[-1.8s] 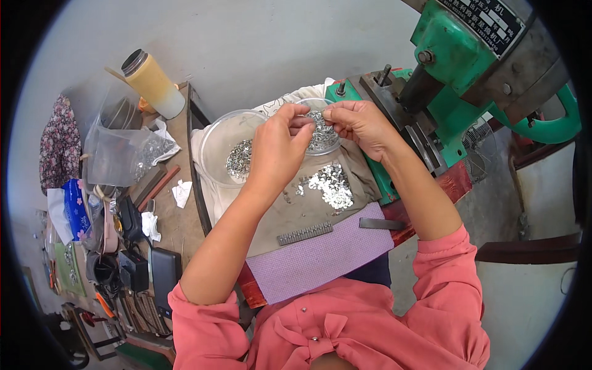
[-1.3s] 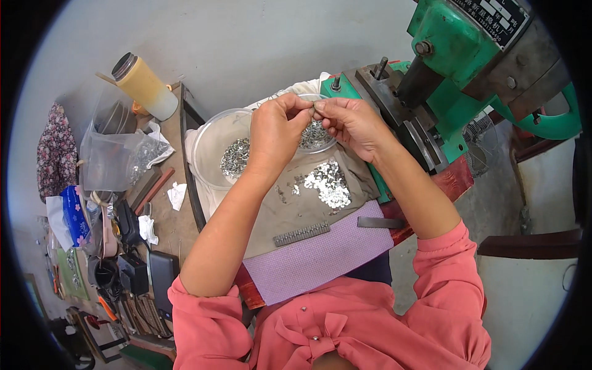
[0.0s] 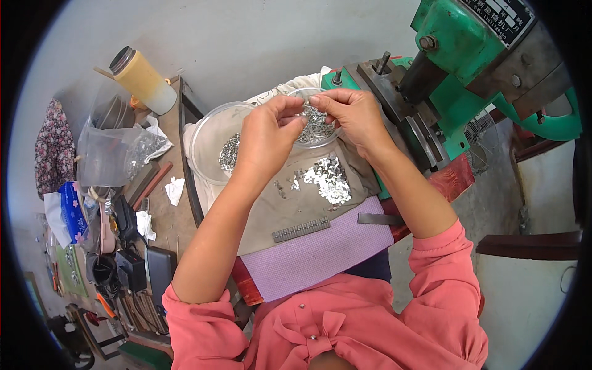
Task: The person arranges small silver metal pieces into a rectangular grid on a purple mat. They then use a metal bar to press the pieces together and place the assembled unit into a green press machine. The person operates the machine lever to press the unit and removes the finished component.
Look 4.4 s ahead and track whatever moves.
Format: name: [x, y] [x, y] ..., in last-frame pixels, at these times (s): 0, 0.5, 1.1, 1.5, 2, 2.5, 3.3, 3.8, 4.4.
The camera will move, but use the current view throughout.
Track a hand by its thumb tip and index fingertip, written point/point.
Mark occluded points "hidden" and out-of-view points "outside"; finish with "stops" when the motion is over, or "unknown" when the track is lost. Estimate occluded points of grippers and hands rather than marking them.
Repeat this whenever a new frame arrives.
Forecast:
slotted dark metal jig: [301, 229] [301, 229] [303, 233] [300, 238] [301, 239] [297, 240] [315, 234] [297, 239] [289, 241]
bunch of small silver pins: [308, 99] [310, 111] [300, 201] [301, 209] [302, 209] [293, 213] [290, 211] [284, 223] [279, 234]
left hand: [302, 118]/[298, 105] [278, 232]/[274, 209] [281, 250]/[279, 233] [287, 264]/[291, 238] [294, 263]/[305, 236] [272, 261]/[265, 237] [300, 255]/[316, 236] [271, 259]/[261, 247] [277, 255]/[266, 247]
right hand: [309, 99]/[310, 101] [312, 112]/[315, 108] [305, 204]/[307, 198] [309, 210]/[312, 205] [310, 209]/[312, 204] [299, 214]/[299, 209] [297, 211]/[296, 205] [293, 224]/[291, 219] [282, 236]/[285, 230]

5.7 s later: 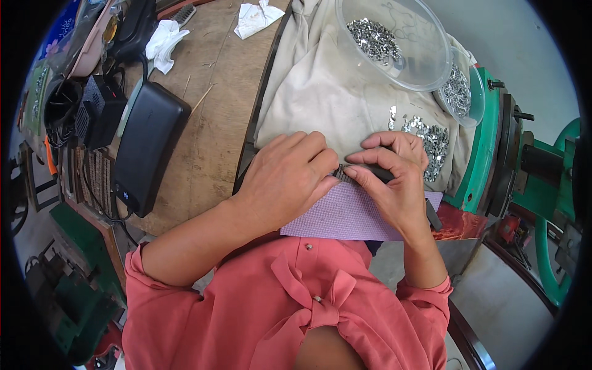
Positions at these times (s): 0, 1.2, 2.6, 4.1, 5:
slotted dark metal jig: [341, 173] [348, 176] [358, 178] [363, 180] [368, 181]
bunch of small silver pins: [343, 167] [352, 170] [364, 173] [374, 178] [384, 180]
right hand: [350, 175]/[352, 163] [357, 178]/[363, 168] [368, 181]/[375, 171] [379, 186]/[384, 176] [386, 188]/[392, 179]

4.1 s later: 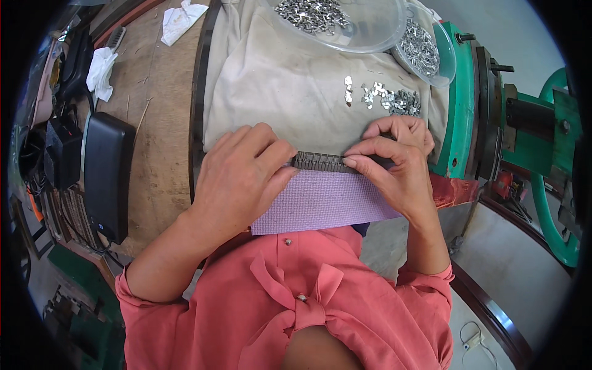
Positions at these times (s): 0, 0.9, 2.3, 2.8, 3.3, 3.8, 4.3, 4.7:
slotted dark metal jig: [329, 163] [335, 164] [317, 162] [305, 160] [305, 164] [330, 163] stops
bunch of small silver pins: [343, 158] [355, 159] [323, 155] [309, 155] [296, 154] [327, 134] hidden hidden
right hand: [350, 166]/[354, 155] [358, 167]/[364, 156] [330, 164]/[331, 150] [317, 164]/[320, 151] [304, 162]/[307, 148] [328, 142]/[331, 132] [438, 39]/[443, 36] [417, 95]/[418, 83]

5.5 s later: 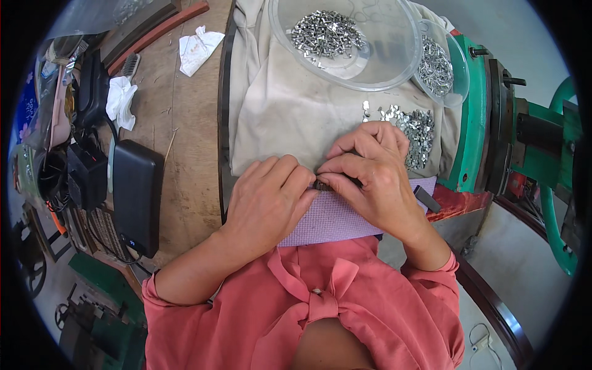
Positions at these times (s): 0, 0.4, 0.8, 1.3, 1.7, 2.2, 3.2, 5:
slotted dark metal jig: [323, 185] [334, 182] [348, 183] [346, 182] [345, 180] [349, 175] [343, 178] [337, 184]
left hand: [310, 195]/[308, 180] [310, 195]/[310, 175] [306, 195]/[305, 180] [304, 191]/[303, 180] [304, 187]/[302, 178] [309, 182]/[304, 172] [315, 187]/[325, 154] [315, 198]/[317, 178]
right hand: [329, 182]/[330, 173] [352, 186]/[351, 174] [420, 211]/[430, 200] [417, 202]/[430, 190] [418, 200]/[431, 188] [415, 201]/[428, 193] [356, 184]/[361, 178] [351, 195]/[354, 187]

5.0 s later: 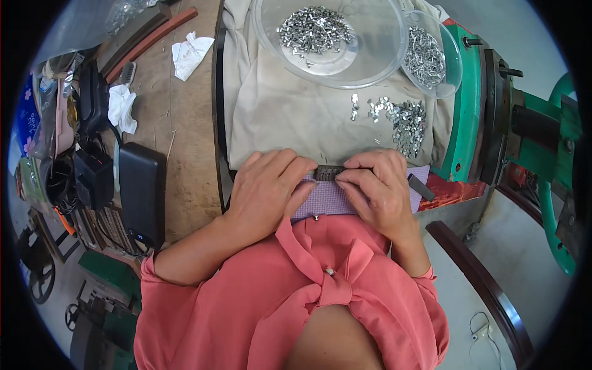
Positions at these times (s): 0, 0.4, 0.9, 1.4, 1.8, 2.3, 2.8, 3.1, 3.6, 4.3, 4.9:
slotted dark metal jig: [330, 173] [326, 173] [326, 173] [338, 173] [344, 173] stops
flat dark metal bar: [421, 188] [421, 188] [421, 188] [421, 188] [419, 186] [416, 185] [413, 183] [414, 185] [411, 176] [436, 199] hidden
left hand: [309, 187]/[310, 168] [310, 188]/[314, 168] [309, 189]/[311, 170] [309, 187]/[309, 170] [309, 184]/[305, 172] [305, 182]/[302, 172] [301, 180]/[299, 170] stops
right hand: [344, 184]/[346, 176] [341, 183]/[343, 176] [339, 182]/[342, 176] [355, 180]/[360, 174] [369, 178]/[377, 174] [396, 179]/[404, 177] [411, 188]/[420, 183] [409, 195]/[423, 182] [400, 183]/[407, 178] [387, 154]/[390, 149] [379, 171]/[383, 167]

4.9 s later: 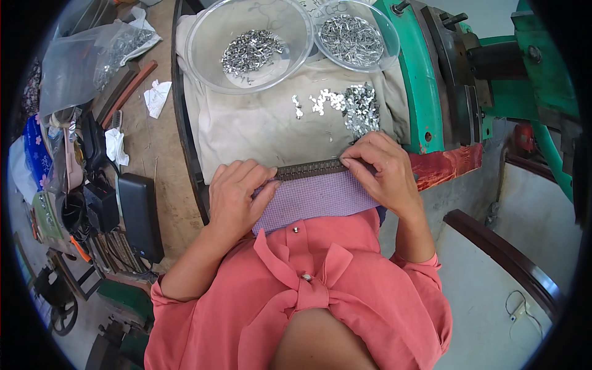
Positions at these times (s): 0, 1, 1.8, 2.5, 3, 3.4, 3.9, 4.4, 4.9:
slotted dark metal jig: [311, 169] [313, 170] [314, 167] [314, 167] [312, 167] [305, 165] [303, 161] [308, 161] [306, 183]
flat dark metal bar: hidden [390, 166] [402, 168] [401, 166] [393, 166] [344, 169] [303, 171] [310, 171] [311, 180]
left hand: [275, 186]/[270, 174] [279, 186]/[272, 177] [279, 183]/[274, 174] [279, 182]/[274, 173] [277, 183]/[272, 172] [277, 180]/[272, 170] [269, 171]/[263, 172] [273, 176]/[265, 175] [274, 193]/[275, 178]
right hand: [347, 163]/[349, 157] [391, 173]/[396, 164] [404, 179]/[411, 163] [404, 178]/[411, 164] [398, 177]/[405, 164] [357, 174]/[361, 160] [326, 173]/[324, 159] [339, 167]/[344, 146] [334, 184]/[342, 169]

